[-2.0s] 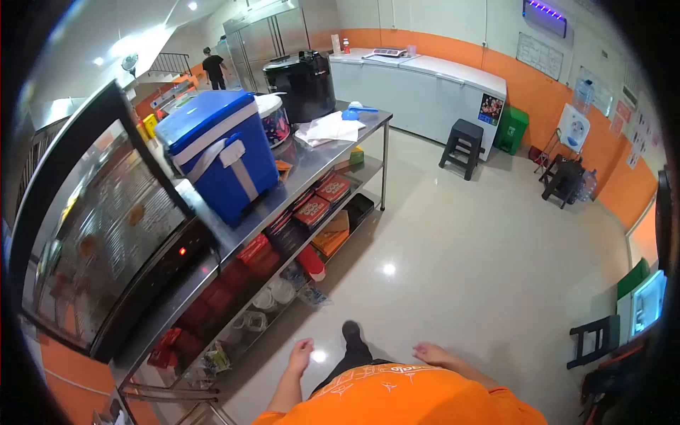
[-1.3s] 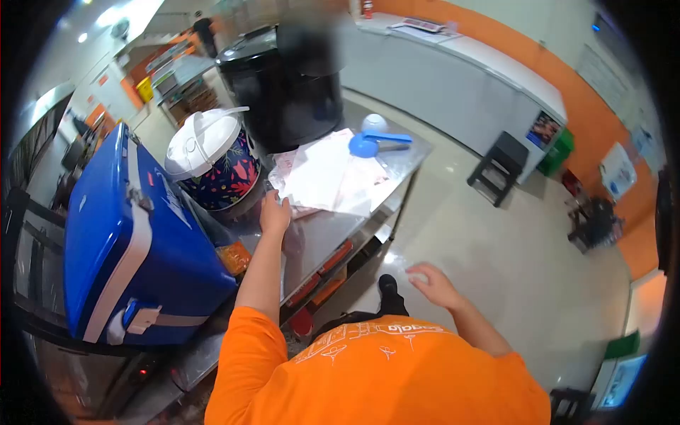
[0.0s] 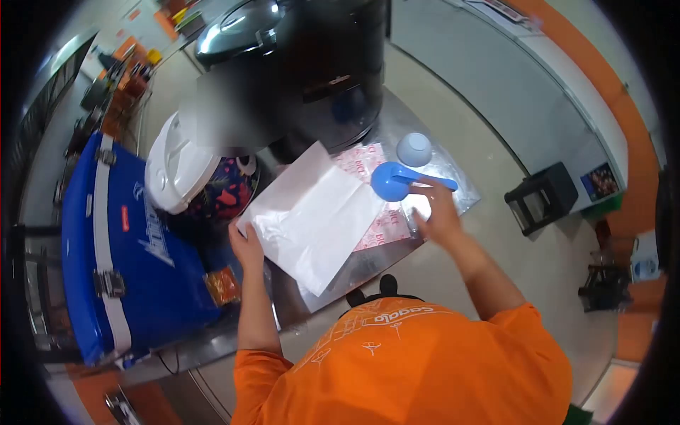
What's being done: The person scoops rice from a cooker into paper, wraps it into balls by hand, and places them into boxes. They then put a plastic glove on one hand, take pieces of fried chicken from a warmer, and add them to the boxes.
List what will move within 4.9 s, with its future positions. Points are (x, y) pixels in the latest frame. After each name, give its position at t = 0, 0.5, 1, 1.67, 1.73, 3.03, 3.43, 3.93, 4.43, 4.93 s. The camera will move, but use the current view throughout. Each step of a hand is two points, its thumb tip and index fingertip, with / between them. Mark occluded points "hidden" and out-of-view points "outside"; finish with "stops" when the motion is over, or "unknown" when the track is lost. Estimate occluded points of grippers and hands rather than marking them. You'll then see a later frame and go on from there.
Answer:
blue plastic rice scoop: (402, 181) (471, 185) (568, 183) (500, 34) (476, 14) outside outside outside (258, 57) (286, 67)
large black rice cooker's lid: (255, 27) (255, 27) (300, 2) (259, 21) (258, 21) outside outside outside stops
white wrapping paper sheet: (313, 218) (343, 191) stops
stack of white paper sheets: (317, 225) (340, 213) stops
left hand: (248, 224)/(240, 217) (272, 118)/(238, 93) outside (263, 3)/(240, 7) outside/(247, 3) unknown
right hand: (411, 216)/(407, 192) (504, 211)/(507, 201) (580, 206)/(580, 202) (516, 44)/(518, 40) (498, 29)/(499, 22) outside outside outside (266, 26)/(258, 28) (302, 42)/(302, 30)

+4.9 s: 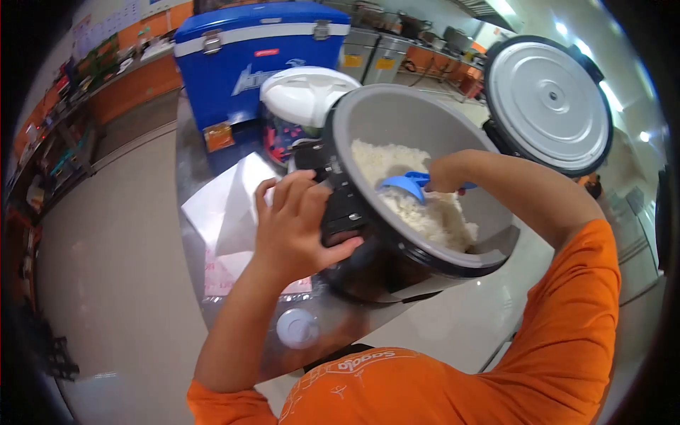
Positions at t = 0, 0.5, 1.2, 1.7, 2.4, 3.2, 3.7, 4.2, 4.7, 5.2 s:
blue plastic rice scoop: (408, 186) (429, 223) (400, 202) (436, 220) (449, 230) (455, 231) (479, 225) (505, 179) (319, 373) (259, 334)
portion of white rice: hidden hidden hidden (425, 224) (439, 235) (448, 242) (470, 233) (491, 160) (316, 352) (261, 314)
left hand: (350, 240)/(327, 194) (347, 240)/(323, 191) (348, 237)/(324, 191) (342, 238)/(323, 194) (346, 241)/(331, 198) (343, 241)/(324, 197) (338, 240)/(323, 196) (346, 243)/(329, 193) (179, 322)/(172, 303) (172, 287)/(184, 276)
right hand: (427, 190)/(450, 191) (445, 237)/(470, 236) (432, 209)/(433, 199) (460, 222)/(456, 217) (472, 236)/(466, 225) (486, 236)/(474, 218) (505, 227)/(491, 216) (517, 208)/(500, 213) (326, 404)/(314, 383) (256, 356)/(258, 341)

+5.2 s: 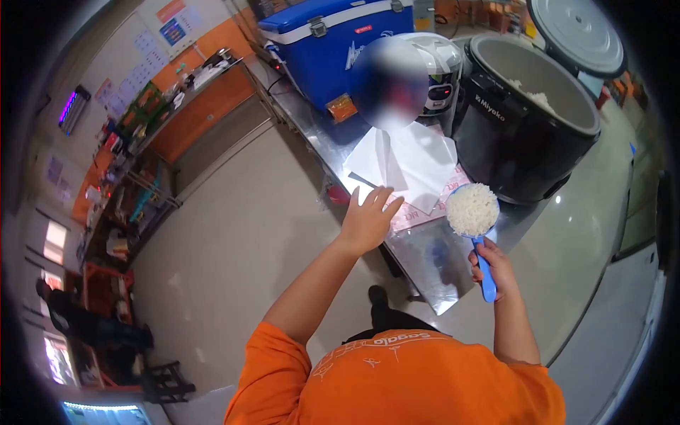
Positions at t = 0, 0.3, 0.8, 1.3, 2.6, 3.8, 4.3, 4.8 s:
blue plastic rice scoop: (476, 225) (451, 198) (434, 201) (416, 196) (407, 170) (437, 126) (478, 60) hidden
white wrapping paper sheet: (404, 165) (402, 158) (398, 164) (377, 152) (395, 159) (395, 159) (395, 159) (399, 170)
stack of white paper sheets: (397, 167) (399, 161) (396, 166) (376, 154) (394, 168) stops
portion of white rice: (472, 209) (449, 185) (436, 192) (421, 189) hidden (400, 177) stops
left hand: (383, 216)/(398, 199) (361, 143)/(353, 132) (362, 149)/(363, 143) (353, 186)/(358, 186) (360, 184)/(367, 174) (402, 115)/(410, 113) (351, 187)/(360, 185) (354, 179)/(356, 173)
right hand: (480, 244)/(472, 237) (452, 210)/(453, 207) (428, 210)/(434, 210) (405, 202)/(417, 204) (408, 191)/(409, 159) (440, 154)/(438, 125) (420, 170)/(422, 156) (395, 214)/(399, 206)

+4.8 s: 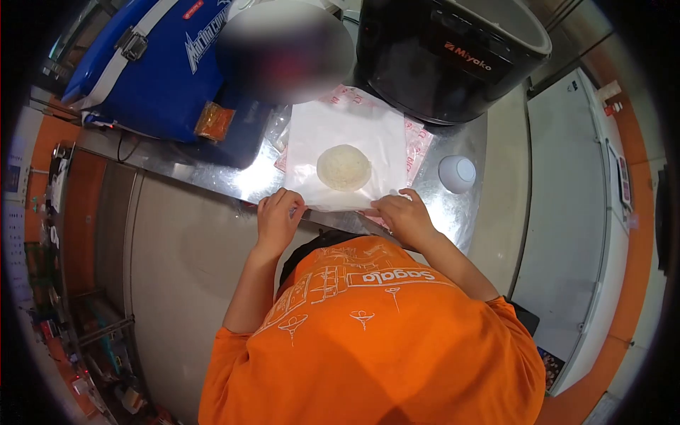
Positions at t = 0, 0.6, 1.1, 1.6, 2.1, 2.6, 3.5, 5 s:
white wrapping paper sheet: (345, 161) (349, 158) (341, 169) (331, 175) (337, 168) (338, 163) (337, 159) (336, 170)
portion of white rice: (344, 168) (344, 168) (335, 165) (329, 178) (334, 167) stops
left hand: (304, 209)/(302, 200) (317, 201)/(319, 198) (287, 184)/(291, 181) (275, 205)/(276, 198) (292, 177)/(287, 165) (335, 217)/(330, 185) (331, 186)/(314, 166) (307, 164)/(307, 145)
right hand: (380, 218)/(378, 206) (380, 191)/(385, 187) (369, 227)/(377, 198) (362, 232)/(362, 223) (378, 188)/(380, 189) (366, 127)/(369, 116) (345, 141)/(353, 134) (358, 194)/(355, 182)

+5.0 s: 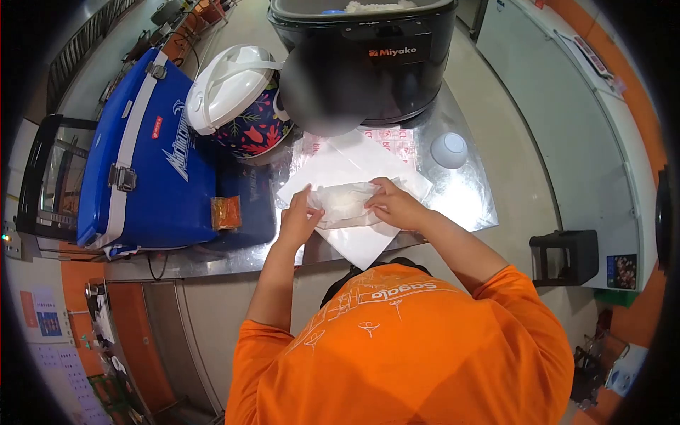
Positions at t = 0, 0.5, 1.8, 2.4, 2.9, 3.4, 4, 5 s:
blue plastic rice scoop: (334, 12) (334, 12) (334, 12) (334, 12) (334, 12) (334, 12) outside outside
white wrapping paper sheet: (346, 204) (347, 207) (315, 194) (252, 248) (258, 241) stops
portion of white rice: (345, 203) (347, 205) (315, 194) (252, 248) (258, 241) stops
left hand: (320, 211)/(312, 196) (325, 227)/(323, 213) (298, 218)/(296, 208) (259, 255)/(246, 246) (248, 241)/(245, 242) (334, 224)/(305, 208) (321, 119)/(285, 98) (401, 60)/(385, 30)
right hand: (374, 215)/(367, 206) (383, 216)/(371, 207) (313, 180)/(314, 176) (256, 232)/(255, 236) (289, 241)/(283, 217) outside outside outside

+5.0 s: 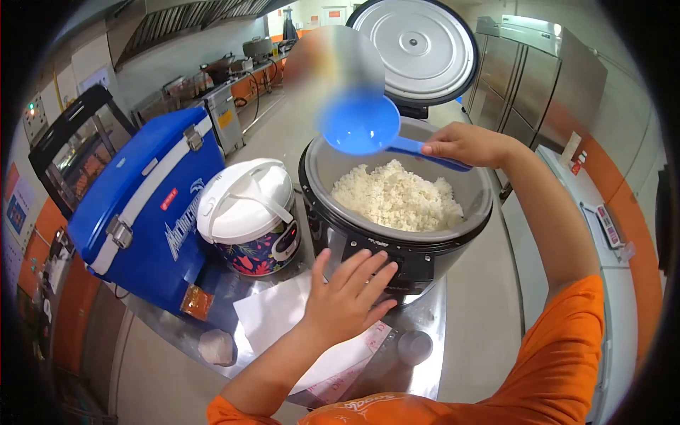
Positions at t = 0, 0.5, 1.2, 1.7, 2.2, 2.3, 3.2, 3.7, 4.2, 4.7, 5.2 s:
blue plastic rice scoop: (374, 129) (368, 171) (398, 213) (423, 175) (411, 219) (408, 218) (398, 213) (411, 203) (384, 209) (405, 214) (439, 148)
left hand: (387, 298)/(385, 267) (398, 289)/(386, 276) stops
right hand: (421, 152)/(429, 157) (391, 157)/(390, 153) (417, 222)/(423, 210) (449, 171)/(453, 161) (430, 228)/(436, 213) (436, 224)/(444, 209) (427, 219)/(431, 204) (448, 206)/(448, 191) (418, 214)/(416, 201) (443, 217)/(446, 209) (460, 186)/(448, 199)

